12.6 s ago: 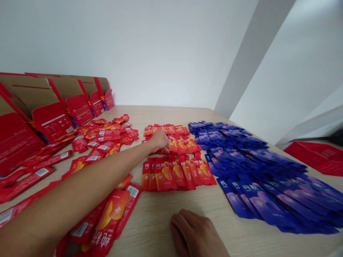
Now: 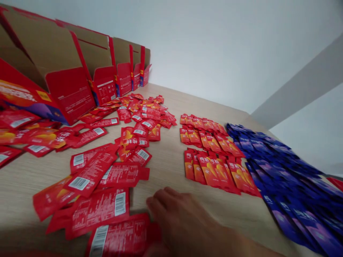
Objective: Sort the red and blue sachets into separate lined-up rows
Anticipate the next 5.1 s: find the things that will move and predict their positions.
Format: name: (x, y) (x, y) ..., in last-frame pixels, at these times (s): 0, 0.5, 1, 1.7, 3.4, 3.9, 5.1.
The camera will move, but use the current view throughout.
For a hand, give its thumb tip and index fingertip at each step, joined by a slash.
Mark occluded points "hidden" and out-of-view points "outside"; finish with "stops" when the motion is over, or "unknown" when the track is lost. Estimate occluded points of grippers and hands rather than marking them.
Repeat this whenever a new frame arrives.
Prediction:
red sachet: hidden hidden outside (283, 238) (284, 233) (286, 234) (294, 235)
red sachet: (96, 212) (96, 212) (96, 212) hidden outside (247, 227) (275, 239)
red sachet: hidden hidden hidden hidden (105, 200) (105, 200) (154, 194)
right hand: (147, 232)/(152, 212) (163, 243)/(167, 249) outside/(252, 249) outside outside/(280, 251) outside/(282, 248) outside/(291, 244)

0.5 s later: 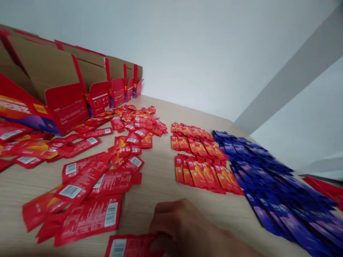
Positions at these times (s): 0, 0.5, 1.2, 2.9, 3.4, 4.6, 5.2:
red sachet: hidden (229, 252) (258, 228) (259, 223) (260, 223) (265, 222) (265, 222)
red sachet: (89, 219) (89, 219) hidden outside (233, 224) (253, 228) (253, 228)
red sachet: hidden hidden hidden (96, 208) (96, 208) (144, 194) (222, 227)
right hand: (153, 246)/(157, 250) outside/(232, 239) outside/(273, 252) (265, 256)/(257, 240) (264, 254)/(258, 237) (264, 251)/(264, 231) outside/(247, 230)

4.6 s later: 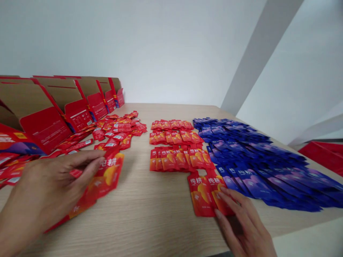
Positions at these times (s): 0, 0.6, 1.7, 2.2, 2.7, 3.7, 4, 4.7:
red sachet: (100, 182) (185, 199) (191, 201) stops
red sachet: (112, 164) (112, 164) (112, 167) (113, 178) (164, 204) (178, 201) (176, 203) (176, 203)
red sachet: hidden (73, 211) (73, 211) (73, 211) (73, 211) (73, 211) (84, 212) (146, 208)
left hand: (100, 164)/(106, 160) (178, 227)/(190, 194) (118, 171)/(113, 163) (111, 174)/(113, 172) (153, 198)/(155, 211) (160, 224)/(176, 196) (70, 228)/(90, 207) (131, 241)/(157, 213)
right hand: (219, 212)/(218, 194) (212, 220)/(207, 197) (225, 224)/(219, 197) (214, 214)/(210, 192) (214, 214)/(210, 194) (204, 221)/(195, 202) (203, 223)/(197, 199) (205, 222)/(200, 198)

